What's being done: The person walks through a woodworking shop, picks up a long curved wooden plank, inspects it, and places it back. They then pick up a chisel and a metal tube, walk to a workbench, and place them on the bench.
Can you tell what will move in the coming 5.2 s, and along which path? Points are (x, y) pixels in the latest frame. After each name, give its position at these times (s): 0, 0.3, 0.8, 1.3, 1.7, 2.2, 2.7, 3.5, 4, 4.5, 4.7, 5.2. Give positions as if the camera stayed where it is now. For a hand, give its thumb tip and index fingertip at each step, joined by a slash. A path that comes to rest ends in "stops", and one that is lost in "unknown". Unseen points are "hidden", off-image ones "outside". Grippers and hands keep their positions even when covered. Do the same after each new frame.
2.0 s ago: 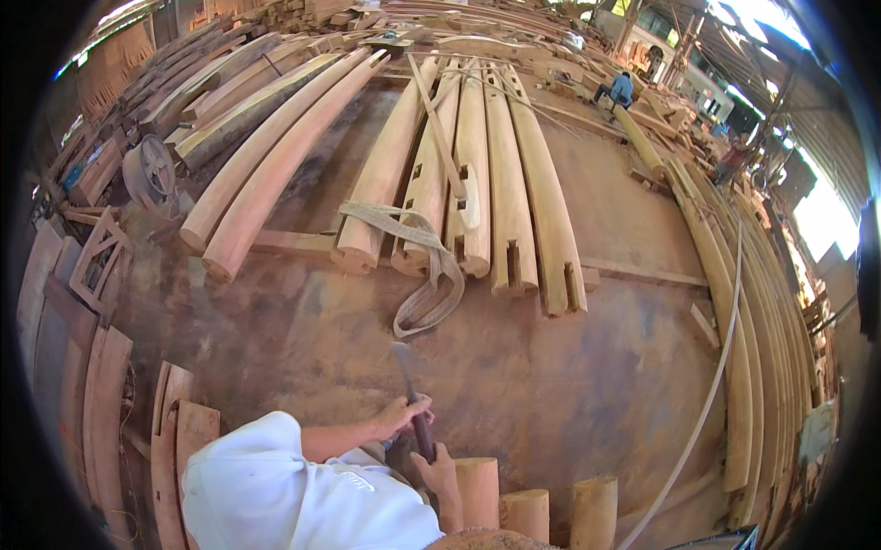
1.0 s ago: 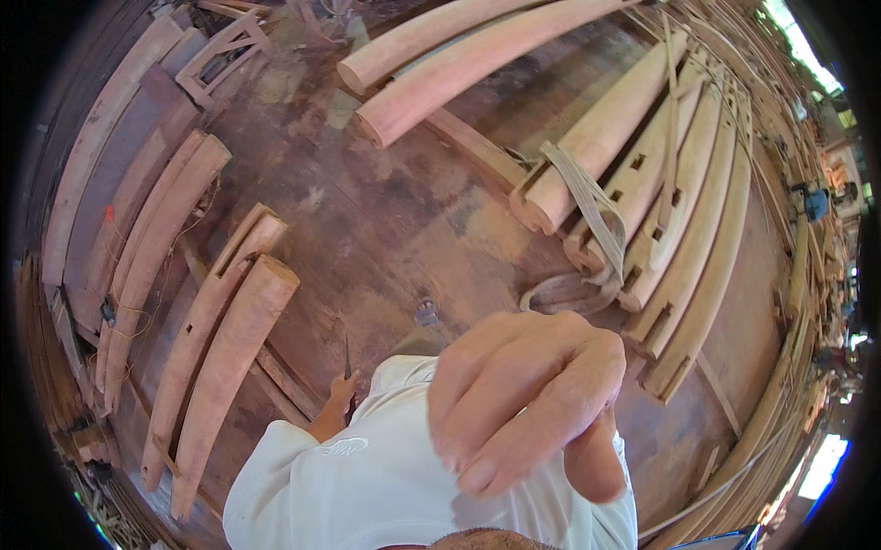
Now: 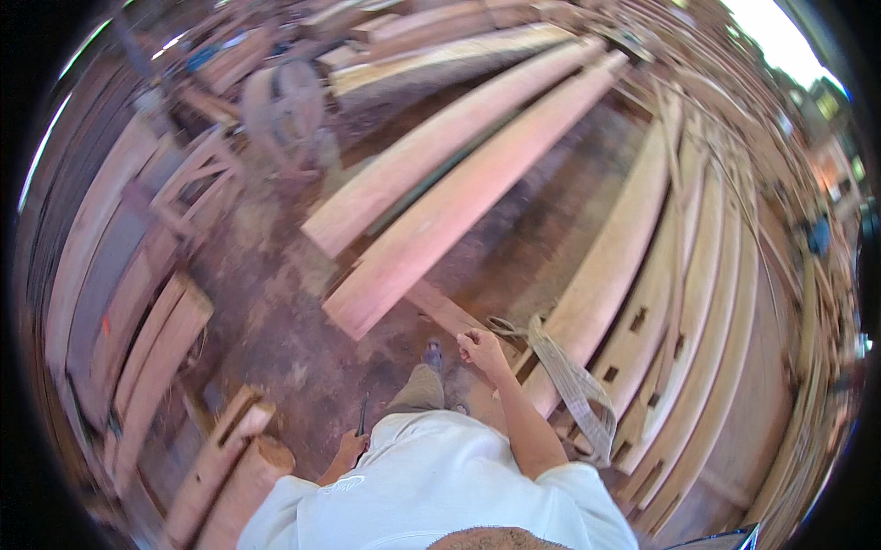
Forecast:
wide chisel with dark handle: (362, 423) (368, 359) (472, 193) (560, 106) (590, 84) (624, 71) (628, 65) (636, 46) (633, 37) (630, 29) (632, 32) (644, 37)
left hand: (367, 434)/(365, 440) (375, 361)/(371, 369) (475, 184)/(483, 193) (557, 99)/(560, 101) (587, 74)/(590, 76) (622, 56)/(622, 57) (622, 51)/(620, 51) (621, 30)/(633, 36) (621, 24)/(626, 28) (621, 17)/(626, 21) (631, 28)/(630, 29) (642, 34)/(642, 34)
right hand: (459, 337)/(459, 344) (531, 369)/(531, 378) (532, 340)/(534, 347) (591, 151)/(590, 153) (598, 103)/(603, 101) (628, 87)/(626, 93) (635, 79)/(636, 84) (642, 57)/(642, 62) (640, 45)/(640, 50) (636, 37)/(635, 40) (638, 35)/(636, 38) (647, 38)/(647, 41)

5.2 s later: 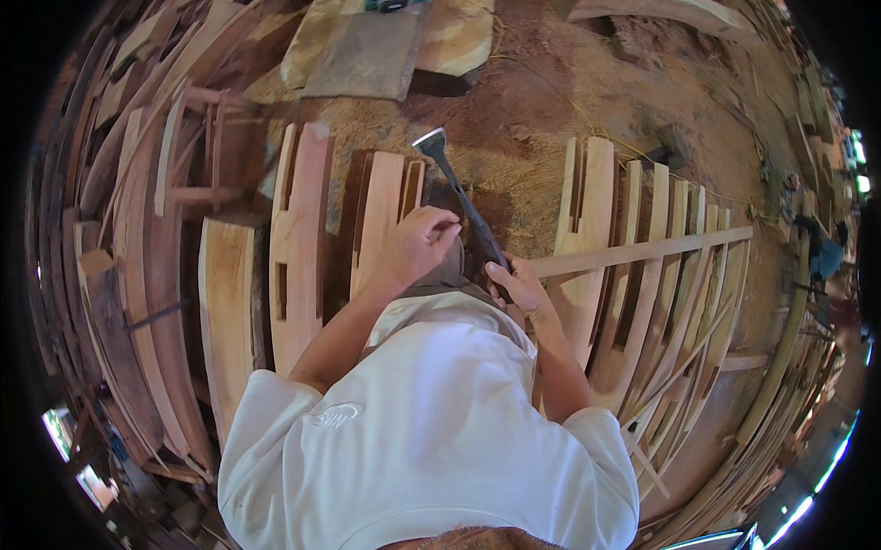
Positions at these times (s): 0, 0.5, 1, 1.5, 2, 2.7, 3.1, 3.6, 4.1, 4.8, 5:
wide chisel with dark handle: (468, 209) (497, 112) outside outside outside outside outside outside outside outside outside
left hand: (453, 233)/(456, 218) (504, 134)/(515, 131) outside/(519, 1) outside outside outside outside outside outside outside outside
right hand: (488, 266)/(488, 270) (529, 151)/(532, 162) (585, 169)/(581, 179) (656, 44)/(654, 49) (600, 7)/(600, 12) outside outside outside outside outside outside

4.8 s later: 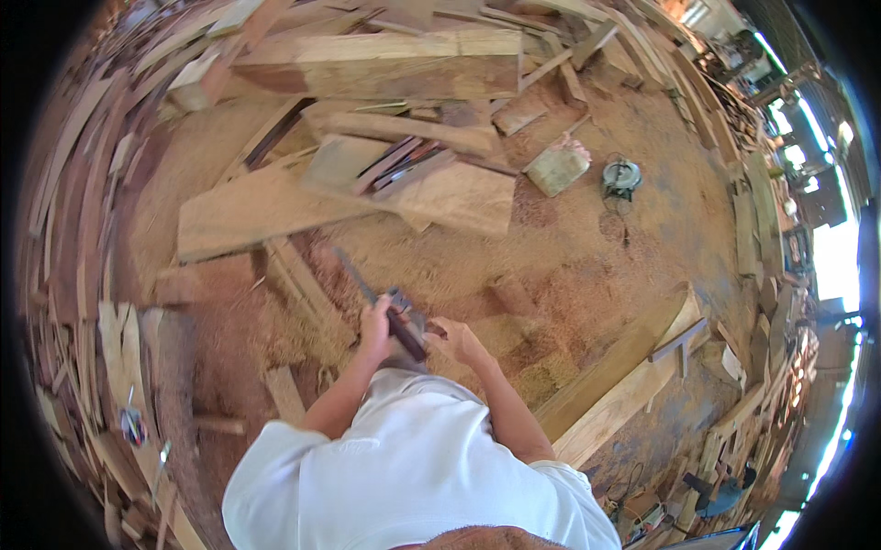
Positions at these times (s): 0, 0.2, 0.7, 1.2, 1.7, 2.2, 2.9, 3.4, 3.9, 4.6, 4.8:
wide chisel with dark handle: (381, 305) (352, 267) (350, 315) (426, 290) (421, 276) (424, 279) (399, 210) (381, 206) stops
chisel with orange handle: (401, 165) (401, 165) (401, 165) (401, 165) (401, 165) (401, 165) (429, 159) (389, 191) stops
chisel with brown handle: (405, 172) (405, 172) (405, 172) (405, 172) (405, 172) (405, 172) (405, 172) (408, 173) (399, 170) (384, 205) (385, 204)
short wooden bar: (414, 175) (414, 175) (414, 175) (416, 177) (420, 189) stops
left hand: (386, 297)/(393, 304) (359, 257)/(361, 262) (356, 310)/(360, 323) (435, 284)/(438, 299) (426, 271)/(430, 279) (428, 273)/(433, 283) (405, 199)/(411, 207) (385, 197)/(384, 202) (379, 201)/(393, 206) (385, 205)/(386, 210) (387, 203)/(388, 208)
right hand: (427, 332)/(431, 319) (476, 305)/(481, 303) (447, 237)/(452, 239) (435, 180)/(431, 175) (441, 185)/(437, 183) (437, 186)/(432, 185) (437, 169)/(430, 168) (405, 183)/(400, 181) (416, 186)/(407, 188) (395, 164)/(392, 160) (395, 162)/(393, 158)

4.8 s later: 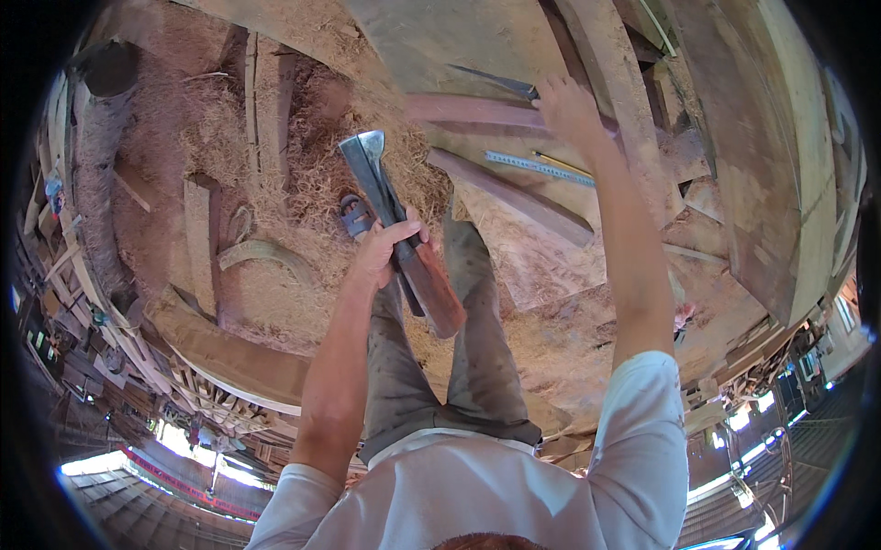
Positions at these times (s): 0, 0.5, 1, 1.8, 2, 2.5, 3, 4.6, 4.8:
wide chisel with dark handle: (390, 227) (400, 232) (360, 298) (263, 411) (249, 421) (215, 411) (151, 396) (103, 348) (93, 344)
chisel with orange handle: (409, 247) (418, 252) (372, 312) (262, 426) (244, 432) (202, 413) (136, 393) (93, 334) (83, 331)
chisel with brown handle: (402, 245) (410, 252) (385, 312) (269, 415) (250, 423) (208, 408) (143, 389) (105, 339) (94, 337)
chisel with reddish-brown handle: (534, 94) (429, 251) (400, 299) (262, 391) (240, 402) (199, 390) (140, 376) (103, 331) (93, 329)
steel ruler: (541, 169) (541, 169) (557, 164) (535, 245) (451, 259) (301, 251) (90, 211) (60, 188) (60, 187)
left hand: (415, 223)/(413, 220) (421, 235)/(419, 221) (379, 286)/(381, 277) (243, 403)/(250, 397) (230, 414)/(233, 408) (201, 410)/(201, 402) (146, 399)/(145, 392) (106, 356)/(108, 345) (96, 351)/(97, 341)
right hand: (537, 106)/(543, 94) (502, 205)/(506, 192) (570, 186)/(569, 168) (524, 256)/(525, 252) (434, 267)/(438, 261) (293, 265)/(298, 249) (86, 224)/(88, 212) (57, 190)/(59, 191) (54, 181)/(56, 184)

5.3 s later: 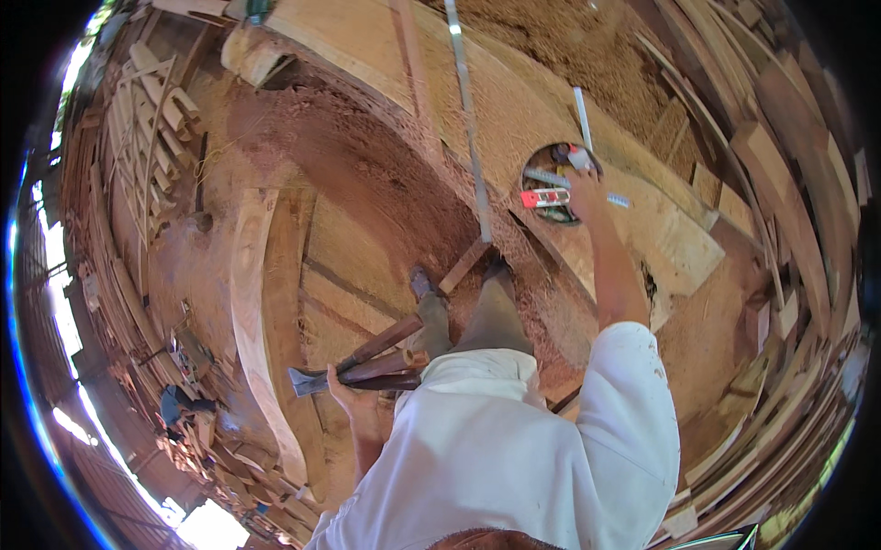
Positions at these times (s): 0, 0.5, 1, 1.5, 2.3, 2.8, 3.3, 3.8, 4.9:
wide chisel with dark handle: (352, 382) (330, 343) (248, 283) (218, 259) (178, 181) (141, 173) (140, 139) (136, 87) (156, 28)
chisel with orange handle: (369, 368) (339, 330) (258, 278) (223, 253) (184, 165) (145, 164) (143, 133) (142, 80) (162, 22)
chisel with brown handle: (359, 373) (333, 334) (256, 280) (220, 256) (181, 175) (143, 169) (141, 136) (138, 85) (158, 27)
chisel with reddish-brown handle: (361, 353) (331, 315) (254, 265) (216, 236) (179, 162) (143, 161) (142, 129) (141, 77) (163, 20)
left hand: (328, 365)/(343, 358) (300, 332)/(319, 325) (233, 280)/(241, 278) (201, 260)/(206, 253) (167, 187)/(172, 181) (133, 178)/(138, 174) (133, 145)/(136, 141) (130, 90)/(134, 87) (152, 28)/(156, 26)
right hand: (571, 190)/(569, 176) (503, 278)/(505, 275) (450, 197)/(455, 192) (425, 177)/(429, 177) (296, 65)/(301, 67) (226, 82)/(232, 80) (248, 64)/(252, 62) (197, 30)/(201, 29) outside

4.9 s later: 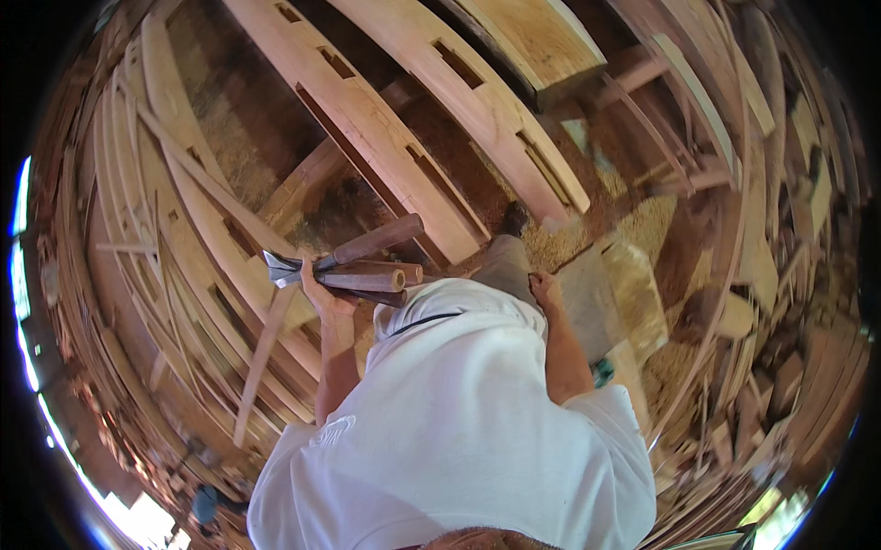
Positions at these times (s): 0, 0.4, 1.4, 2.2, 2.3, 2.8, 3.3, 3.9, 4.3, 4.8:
wide chisel with dark handle: (333, 283) (421, 235) (329, 29) outside outside hidden hidden hidden hidden hidden
chisel with orange handle: (355, 272) (450, 233) (344, 24) outside outside hidden hidden hidden hidden hidden
chisel with brown handle: (340, 280) (439, 244) (337, 29) outside outside hidden hidden hidden hidden hidden
chisel with reddish-brown handle: (347, 252) (448, 209) (350, 16) outside outside hidden hidden hidden hidden hidden
left hand: (305, 257)/(319, 258) (387, 211)/(398, 209) (313, 22)/(323, 23) outside outside unknown
right hand: (531, 275)/(531, 273) (615, 227)/(613, 229) (481, 0)/(485, 1) outside outside outside outside unknown

